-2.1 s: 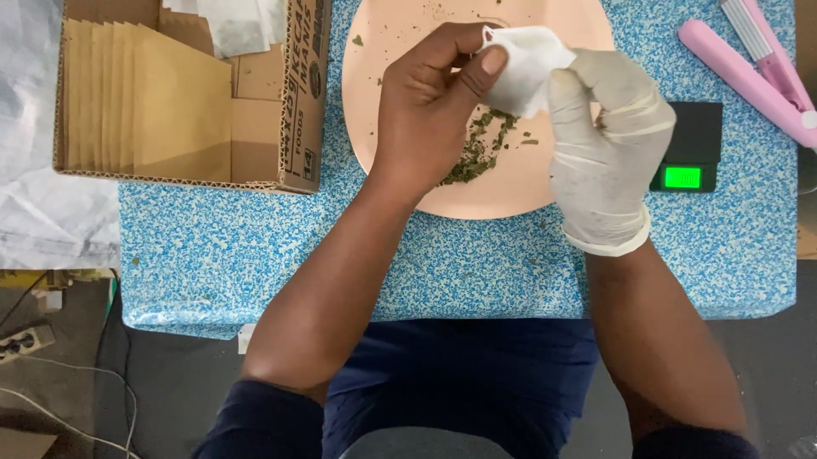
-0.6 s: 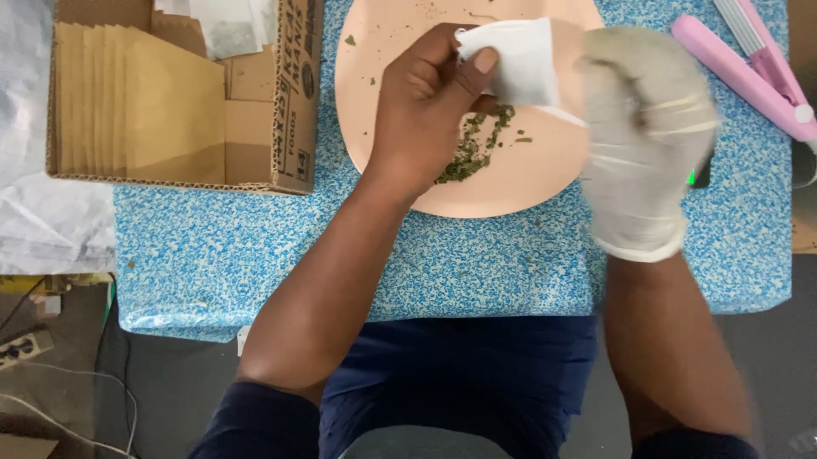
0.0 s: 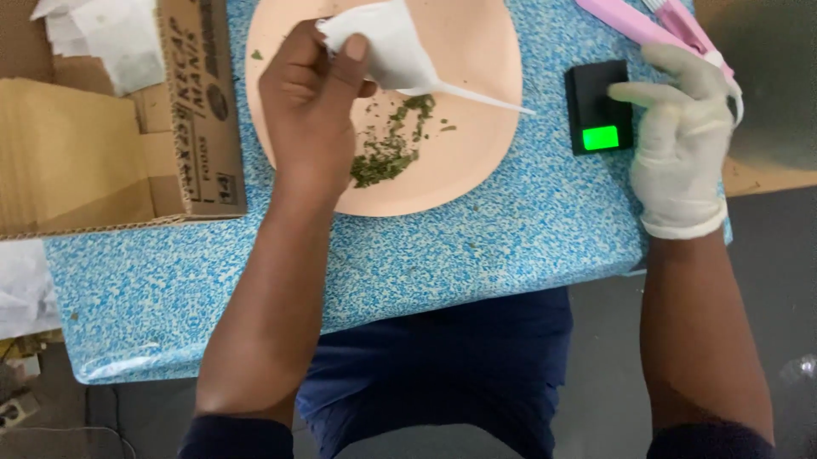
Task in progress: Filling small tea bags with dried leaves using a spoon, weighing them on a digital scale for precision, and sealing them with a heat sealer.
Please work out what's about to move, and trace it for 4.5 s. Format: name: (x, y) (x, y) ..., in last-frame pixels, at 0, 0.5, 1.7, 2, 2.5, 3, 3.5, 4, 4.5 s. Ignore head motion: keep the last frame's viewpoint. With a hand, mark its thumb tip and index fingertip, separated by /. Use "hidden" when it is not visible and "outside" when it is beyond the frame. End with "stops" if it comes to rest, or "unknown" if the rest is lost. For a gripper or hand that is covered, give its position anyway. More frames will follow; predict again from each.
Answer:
white tea bag: (386, 46) (390, 49) (394, 51) (396, 52) (395, 51) (395, 52) (442, 93) (540, 73) (634, 69)
left hand: (355, 43)/(360, 50) (360, 47)/(354, 63) (360, 46)/(359, 60) (364, 50)/(360, 62) (363, 50)/(363, 57) (366, 49)/(365, 54) (418, 86)/(419, 76) (444, 107)/(448, 89) (444, 102)/(451, 93)
right hand: (664, 105)/(614, 91) (646, 100)/(606, 92) (733, 99)/(672, 57) (735, 101)/(661, 75) (688, 104)/(624, 127) (716, 99)/(644, 138) (493, 125)/(502, 82) (564, 102)/(569, 69) (647, 85)/(658, 68)

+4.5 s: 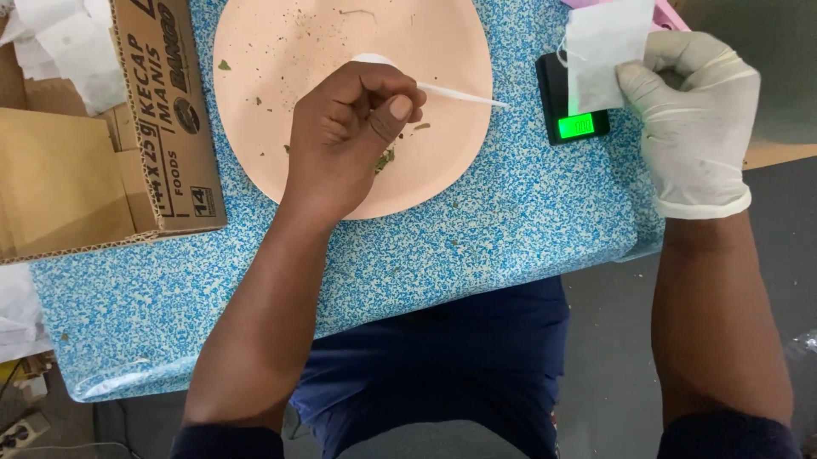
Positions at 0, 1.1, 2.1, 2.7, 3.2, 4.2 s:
white tea bag: (604, 54) (582, 67) (582, 67) (582, 67) (582, 67) (590, 60)
right hand: (619, 69)/(628, 51) (673, 48)/(651, 40) (679, 48)/(651, 42) (676, 47)/(651, 43) (675, 48)/(650, 44) (633, 70)/(640, 39)

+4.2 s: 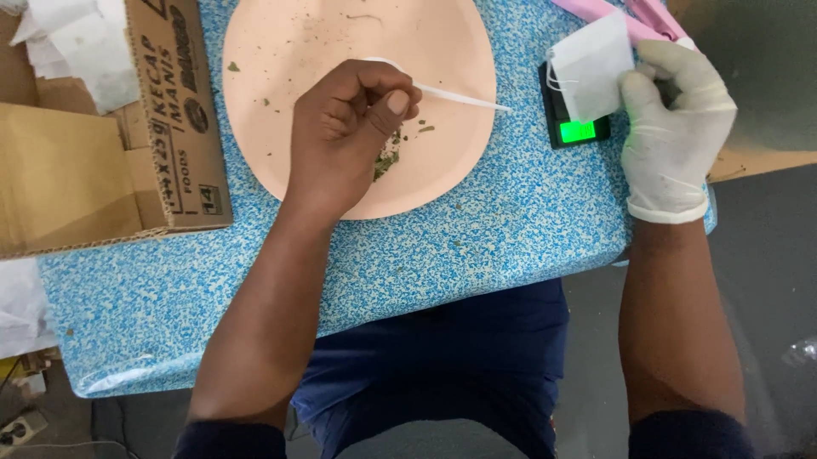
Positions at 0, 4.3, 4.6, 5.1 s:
white plastic spoon: (437, 92) (446, 101) (411, 125) (410, 99)
right hand: (634, 77)/(641, 46) (462, 106)/(464, 101) (415, 122)/(419, 116) (422, 98)/(422, 90)

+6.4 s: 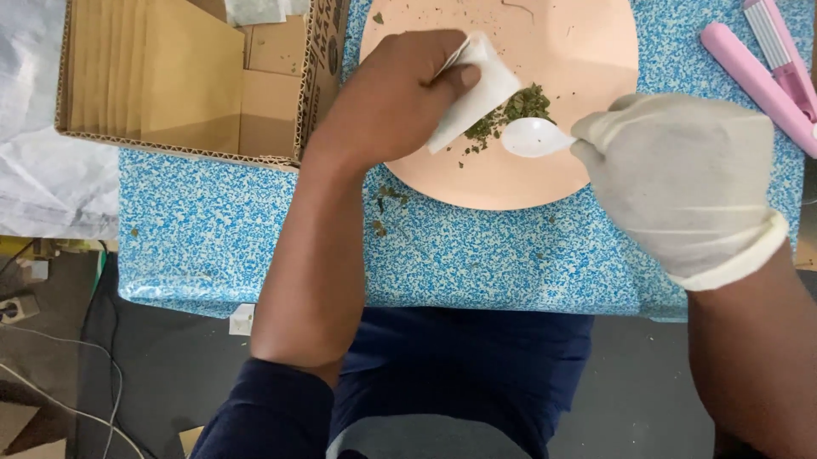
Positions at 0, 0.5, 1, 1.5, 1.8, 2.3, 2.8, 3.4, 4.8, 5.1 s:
white tea bag: (476, 89) (469, 111) (470, 114) (468, 41) (473, 49) (499, 100) (501, 110) (503, 111) (545, 34) (556, 40)
white plastic spoon: (559, 140) (555, 136) (519, 126) (533, 117) (568, 107) (615, 77) (599, 84) (591, 85) (568, 105) (568, 105)
left hand: (467, 67)/(434, 87) (467, 89)/(439, 108) (469, 93)/(443, 109) (455, 23)/outside (462, 35)/(452, 2) (489, 81)/(450, 96) (498, 82)/(495, 110) (499, 83)/(504, 106) (509, 25)/(531, 8) (530, 47)/outside
right hand: (599, 141)/(611, 160) (677, 114)/(637, 100) (556, 116)/(569, 136) (572, 114)/(550, 114) (597, 112)/(585, 104) (644, 83)/(639, 64) (627, 92)/(622, 72) (622, 95)/(614, 74) (576, 49)/(573, 40) (588, 53)/(600, 62)

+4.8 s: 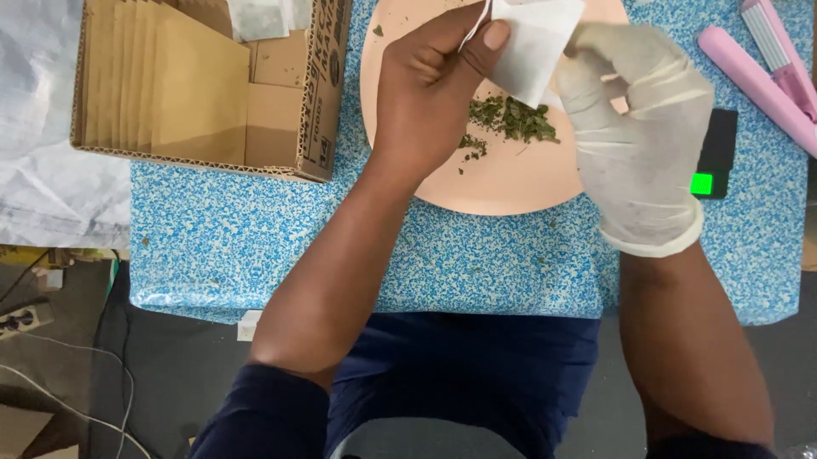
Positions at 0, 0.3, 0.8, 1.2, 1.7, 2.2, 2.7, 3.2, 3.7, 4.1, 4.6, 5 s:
white tea bag: (534, 43) (546, 48) (560, 56) (560, 73) (569, 78) (563, 80) (557, 80) (556, 81) (559, 82) (557, 82) (560, 83) (586, 104)
left hand: (498, 35)/(520, 19) (519, 56)/outside (511, 47)/(526, 37) (528, 70)/(533, 66) (541, 75)/(543, 69) (545, 74)/(542, 65) (539, 71)/(539, 61) (538, 71)/(534, 62) (540, 72)/(539, 61) (538, 74)/(536, 62) (541, 75)/(542, 62) (552, 97)/(565, 79)
right hand: (566, 57)/(563, 48) (579, 60)/(590, 68) (583, 74)/(597, 73) (594, 81)/(588, 74) (805, 151)/(748, 120) (766, 146)/(714, 136) (764, 143)/(713, 136) (768, 147)/(715, 137) outside/(735, 172) outside/(727, 175) outside/(733, 179) (737, 143)/(714, 129)

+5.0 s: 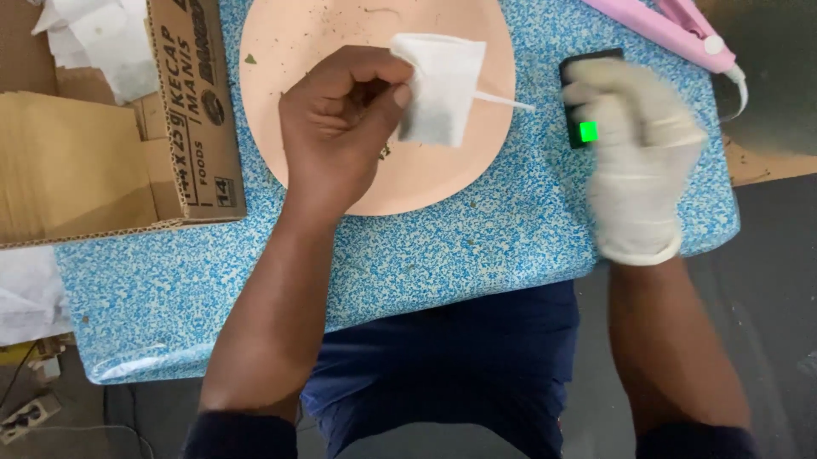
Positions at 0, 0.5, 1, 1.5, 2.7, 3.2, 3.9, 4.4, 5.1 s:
white tea bag: (439, 88) (453, 93) (619, 63) (601, 77) stops
left hand: (402, 90)/(403, 71) (423, 102)/(417, 87) (427, 102)/(426, 80) stops
right hand: (598, 89)/(576, 80) (475, 116)/(469, 74) (636, 75)/(652, 39) (628, 74)/(637, 36) (686, 59)/(675, 36) (685, 59)/(672, 39) (685, 59)/(672, 40) (670, 63)/(663, 43) (633, 75)/(643, 58)

